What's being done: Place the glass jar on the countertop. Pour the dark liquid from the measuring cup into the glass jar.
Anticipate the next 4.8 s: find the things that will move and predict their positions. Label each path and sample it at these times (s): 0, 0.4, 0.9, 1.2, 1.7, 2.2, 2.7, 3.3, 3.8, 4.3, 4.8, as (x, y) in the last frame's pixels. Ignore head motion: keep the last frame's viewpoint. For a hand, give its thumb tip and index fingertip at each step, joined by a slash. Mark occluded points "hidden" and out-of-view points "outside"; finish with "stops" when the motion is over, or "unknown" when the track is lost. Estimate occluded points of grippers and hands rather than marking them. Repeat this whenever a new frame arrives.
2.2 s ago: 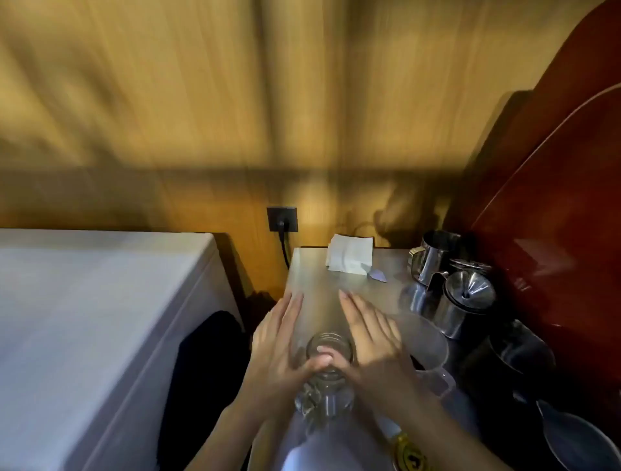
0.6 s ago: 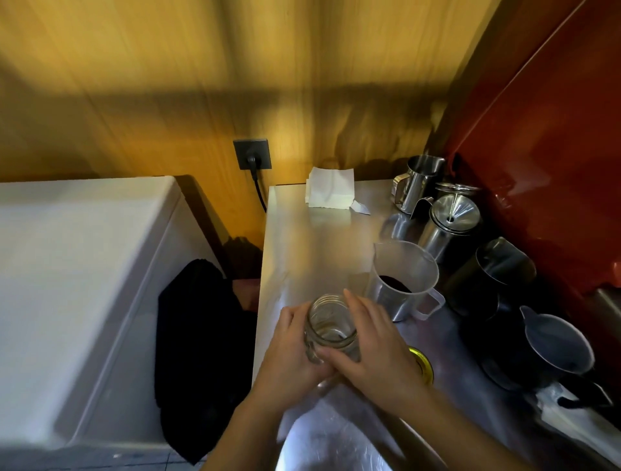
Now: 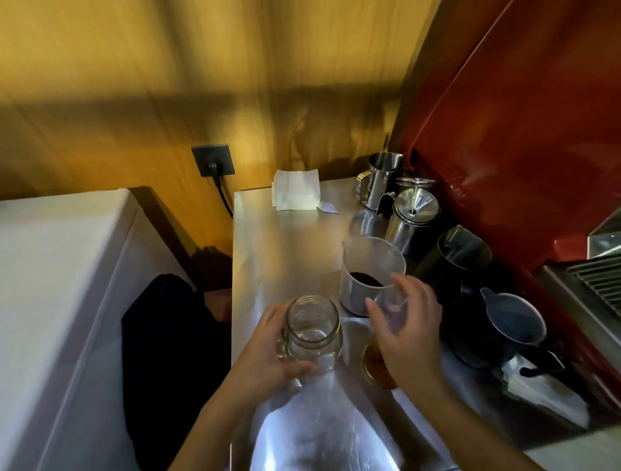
clear plastic measuring cup: (371, 275) (372, 277) (378, 282) (387, 256) (369, 256) (339, 266) (327, 270) (320, 266) (318, 261) (314, 259) (314, 257)
left hand: (325, 369)/(310, 305) (323, 368)/(308, 306) (323, 366)/(305, 305) (326, 362)/(304, 305) (329, 356)/(306, 300) (330, 354)/(304, 298) (328, 353)/(301, 295) stops
right hand: (368, 298)/(389, 276) (393, 297)/(400, 306) (401, 269)/(398, 275) (424, 240)/(412, 232) (379, 216)/(372, 216) (326, 244)/(328, 236) (305, 267)/(313, 247) (302, 280)/(307, 257) (302, 280)/(307, 259) (296, 281)/(304, 260) (297, 281)/(307, 261)

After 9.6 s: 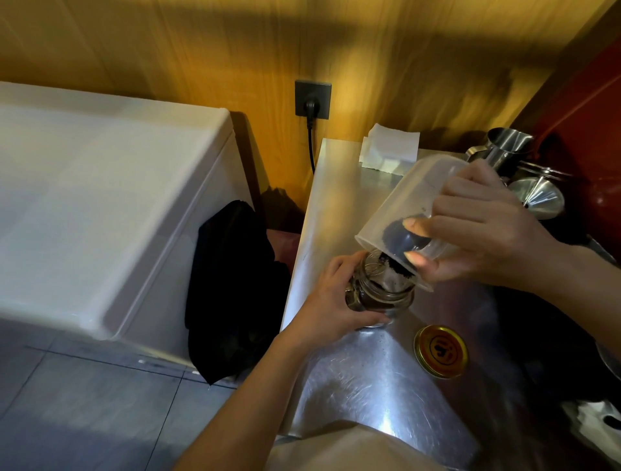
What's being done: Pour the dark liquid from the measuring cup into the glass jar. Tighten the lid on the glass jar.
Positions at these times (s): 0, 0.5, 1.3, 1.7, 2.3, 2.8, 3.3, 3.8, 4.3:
clear plastic measuring cup: (417, 217) (414, 219) (420, 228) (421, 235) (435, 242) (458, 231) (467, 254) (459, 259) (457, 255)
right hand: (399, 230)/(416, 219) (400, 242)/(414, 226) (404, 263)/(418, 243) (404, 274)/(414, 250) (413, 279)/(424, 252) (470, 209)/(474, 213) (498, 248)/(494, 271) (492, 269)/(487, 269) (423, 355)/(444, 327)

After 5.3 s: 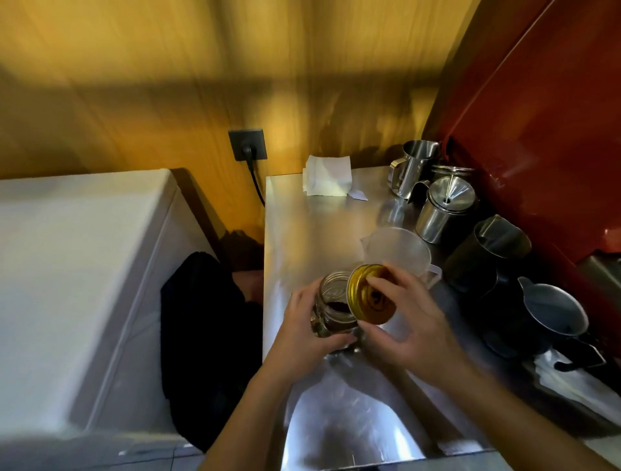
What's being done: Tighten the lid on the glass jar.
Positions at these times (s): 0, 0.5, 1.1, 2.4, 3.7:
gold metal jar lid: (371, 293) (345, 291) (343, 294) (346, 295) (350, 295)
left hand: (355, 337)/(332, 279) (357, 338)/(335, 278) (353, 339)/(332, 281) (357, 340)/(335, 280) (367, 333)/(344, 288)
right hand: (362, 323)/(368, 275) (344, 322)/(328, 278) (356, 313)/(308, 287) (338, 322)/(327, 265) (332, 319)/(338, 283)

